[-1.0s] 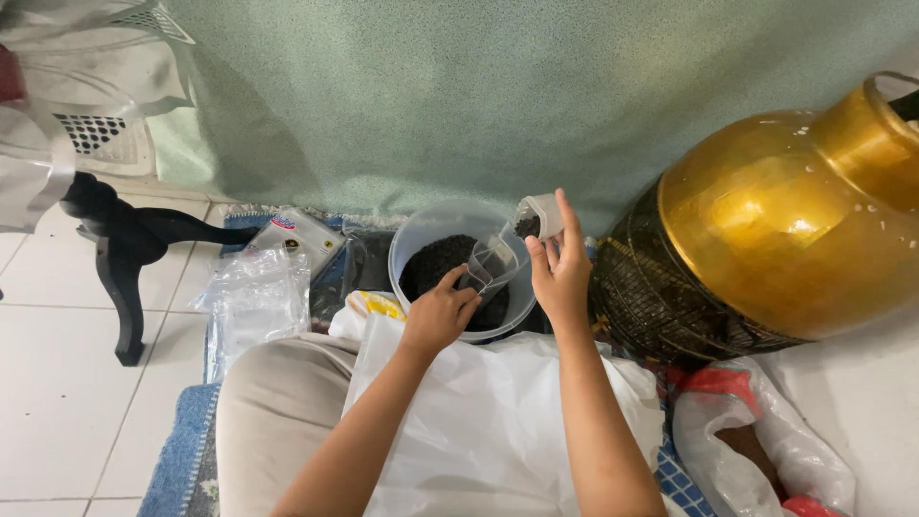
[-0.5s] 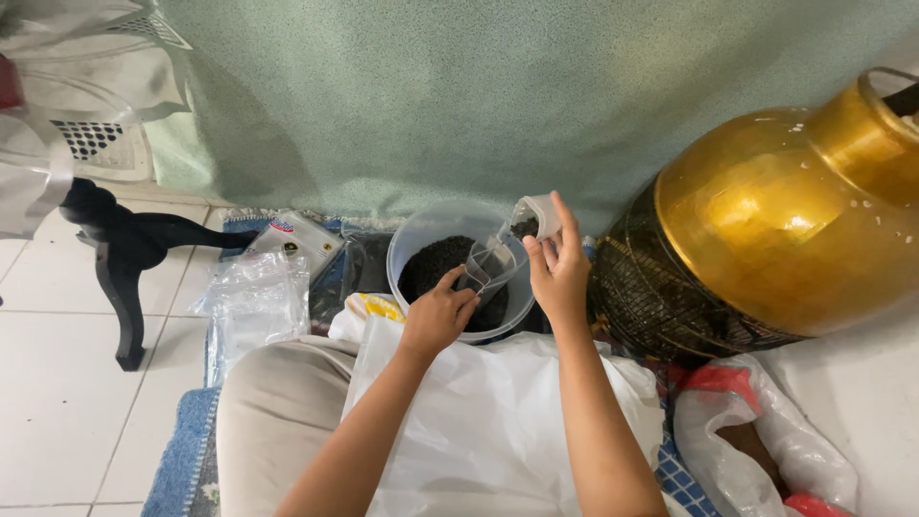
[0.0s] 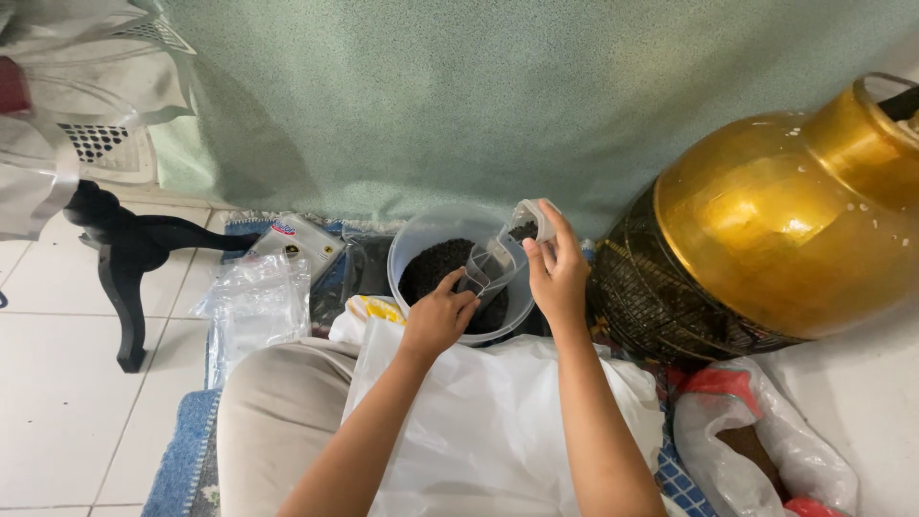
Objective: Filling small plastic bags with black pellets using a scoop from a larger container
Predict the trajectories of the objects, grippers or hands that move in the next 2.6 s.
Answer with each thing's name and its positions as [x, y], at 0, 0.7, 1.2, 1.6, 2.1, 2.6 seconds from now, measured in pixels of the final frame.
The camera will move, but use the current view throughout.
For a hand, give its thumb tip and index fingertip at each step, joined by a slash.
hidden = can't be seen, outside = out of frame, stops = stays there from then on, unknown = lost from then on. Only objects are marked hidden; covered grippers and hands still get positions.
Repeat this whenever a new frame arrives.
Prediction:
right hand: [529, 239]/[543, 206] [526, 237]/[542, 203] [529, 236]/[550, 196] [523, 239]/[535, 206] [531, 234]/[545, 203] [531, 237]/[561, 196]

